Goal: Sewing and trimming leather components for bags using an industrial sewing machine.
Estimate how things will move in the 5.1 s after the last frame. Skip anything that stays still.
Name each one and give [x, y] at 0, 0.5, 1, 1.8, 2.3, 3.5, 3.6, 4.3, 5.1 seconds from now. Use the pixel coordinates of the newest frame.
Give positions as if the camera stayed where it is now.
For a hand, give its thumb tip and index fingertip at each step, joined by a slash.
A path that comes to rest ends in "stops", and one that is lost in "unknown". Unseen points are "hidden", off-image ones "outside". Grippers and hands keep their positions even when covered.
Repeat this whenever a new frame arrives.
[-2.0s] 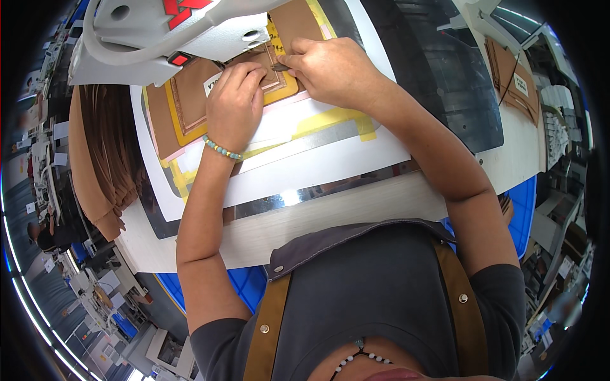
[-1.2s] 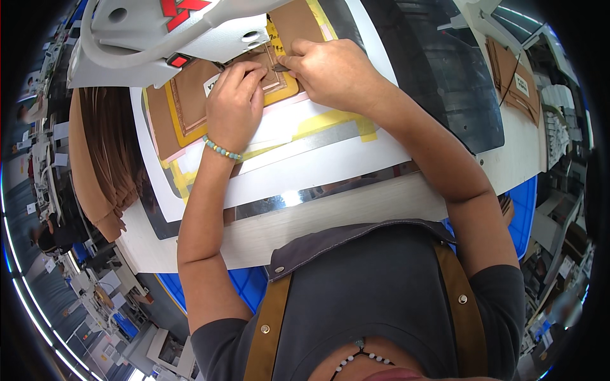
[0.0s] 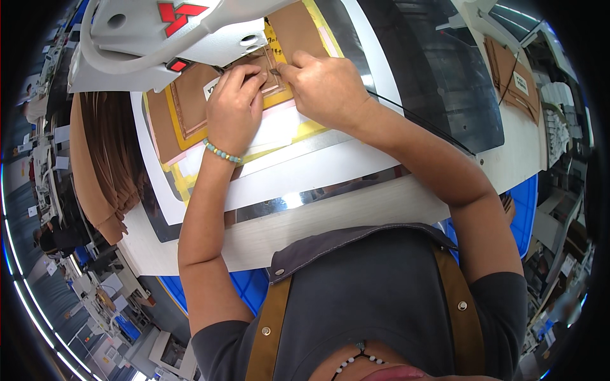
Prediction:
red and black thread snips on a cord: [277, 72] [276, 72] [276, 67] [276, 58] [272, 60] [312, 35] [319, 31] [347, 34] [355, 80]
left hand: [255, 89]/[263, 77] [257, 89]/[262, 78] [255, 87]/[262, 79] [255, 90]/[265, 69] [256, 87]/[264, 69] [259, 89]/[261, 70] [260, 89]/[260, 70] [216, 106]/[214, 96] [175, 154]/[166, 138]
right hand: [299, 81]/[284, 68] [297, 84]/[291, 78] [355, 13]/[356, 10] [291, 68]/[292, 64] [289, 70]/[290, 65] [306, 45]/[304, 33] [314, 40]/[313, 28] [337, 39]/[335, 31] [354, 73]/[321, 65]

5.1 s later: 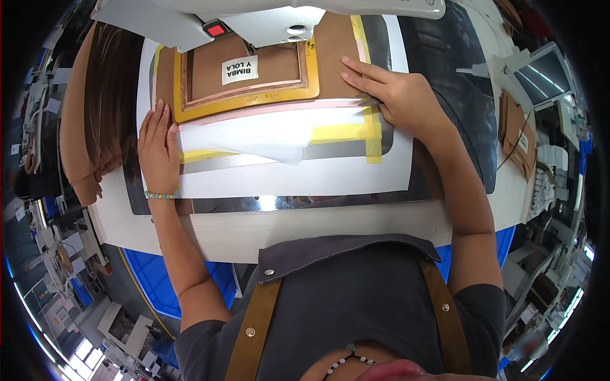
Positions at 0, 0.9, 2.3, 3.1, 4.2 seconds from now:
red and black thread snips on a cord: [374, 101] [372, 106] [368, 104] [339, 40] [446, 67]
left hand: [171, 126]/[166, 107] [220, 109]/[223, 77] [279, 88]/[276, 66] [291, 88]/[290, 73] [208, 73]/[207, 65]
right hand: [375, 93]/[346, 77] [372, 87]/[349, 67] [368, 92]/[343, 70] [336, 51]/[325, 38] [438, 72]/[445, 61]

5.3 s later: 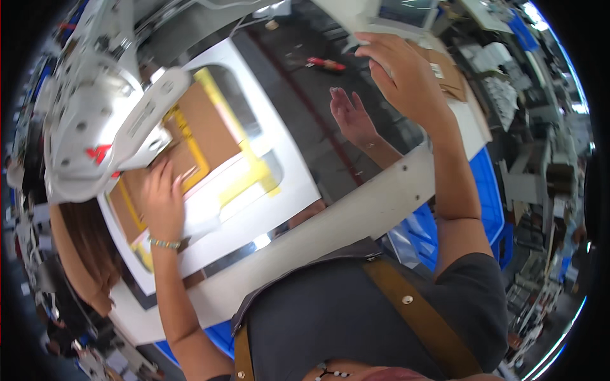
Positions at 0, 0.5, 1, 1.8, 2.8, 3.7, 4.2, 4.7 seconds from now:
brown fabric panel with pocket and white label: [172, 162] [170, 153] [168, 163] [168, 179] stops
left hand: [177, 178]/[170, 162] [172, 185]/[168, 162] [176, 181]/[170, 162] [187, 177]/[189, 153] [188, 178]/[190, 154] [193, 195]/[195, 169] [197, 199]/[196, 166] [200, 200]/[195, 164]
right hand: [373, 71]/[364, 60] [411, 32]/[420, 25] [416, 16]/[426, 13] [295, 106]/[282, 93] [231, 179]/[215, 183] [230, 180]/[218, 180] [234, 163]/[219, 170] [231, 181]/[220, 181]

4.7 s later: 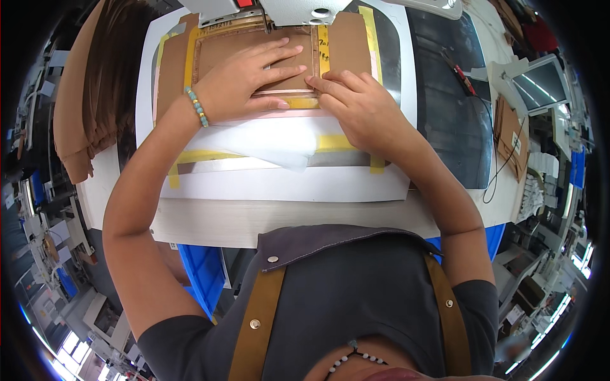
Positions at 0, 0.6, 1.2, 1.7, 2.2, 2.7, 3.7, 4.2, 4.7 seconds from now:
brown fabric panel with pocket and white label: [259, 59] [262, 55] [265, 37] [269, 23] [272, 30] [271, 26] [360, 22] [365, 26] [368, 37]
left hand: [282, 106]/[304, 68] [283, 101]/[303, 64] [287, 82]/[299, 43] [289, 62]/[291, 30] [171, 68]/[174, 47] [168, 78]/[169, 56] [244, 61]/[247, 38] [254, 42]/[244, 42] [243, 68]/[232, 68]
right hand: [335, 108]/[325, 101] [334, 105]/[324, 97] [336, 84]/[323, 74] [353, 79]/[339, 66] [380, 58]/[369, 44] [374, 49]/[367, 31] [440, 73]/[448, 68] [442, 75]/[449, 90] [448, 77]/[449, 91]

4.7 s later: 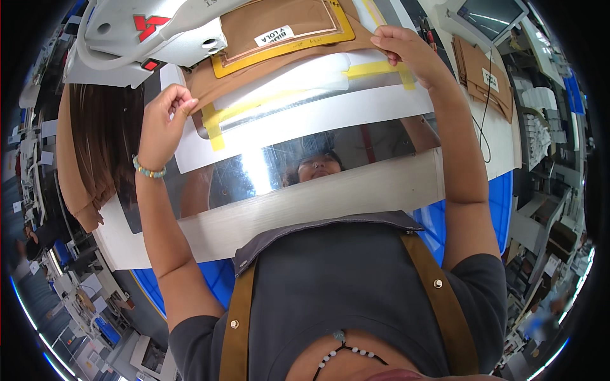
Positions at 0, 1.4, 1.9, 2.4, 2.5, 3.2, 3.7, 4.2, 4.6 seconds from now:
brown fabric panel with pocket and white label: [274, 36] [181, 221] [179, 227] [181, 222] [182, 220] [179, 222] [179, 221] stops
left hand: [187, 104]/[179, 108] [212, 225]/[174, 210] [217, 246]/[194, 239] [227, 247]/[211, 233] [228, 249]/[212, 234] [204, 240]/[191, 235] [205, 241]/[195, 235] [205, 240]/[194, 236] [203, 240]/[171, 246]
right hand: [373, 37]/[382, 51] [215, 205]/[181, 197] [209, 207]/[177, 198] [214, 209]/[182, 205] unknown

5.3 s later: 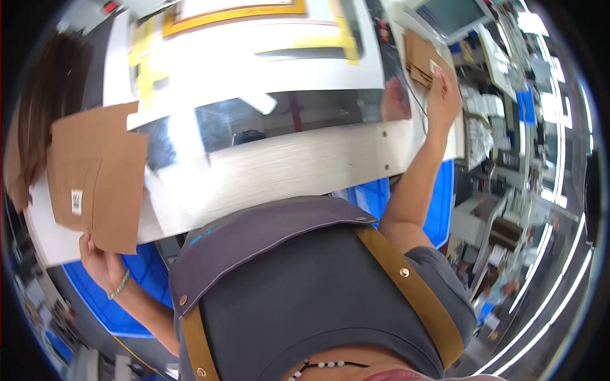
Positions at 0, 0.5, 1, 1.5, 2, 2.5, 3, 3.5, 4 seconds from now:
brown fabric panel with pocket and white label: [97, 176] [64, 139] [99, 120] [111, 119] [109, 127] [110, 127] stops
red and black thread snips on a cord: [383, 31] [383, 31] [383, 31] [400, 31] [327, 34] [156, 103] stops
left hand: [88, 233]/[90, 220] [34, 187]/[34, 158] [106, 147]/[104, 123] [135, 112]/[134, 101] [138, 118]/[142, 105] [141, 117]/[149, 111] [146, 117]/[148, 109] stops
right hand: [434, 73]/[435, 69] [289, 103]/[271, 93] [205, 160]/[185, 135] [399, 31]/[400, 22] [173, 100]/[184, 91] [161, 109]/[165, 103] [161, 110]/[165, 106] stops

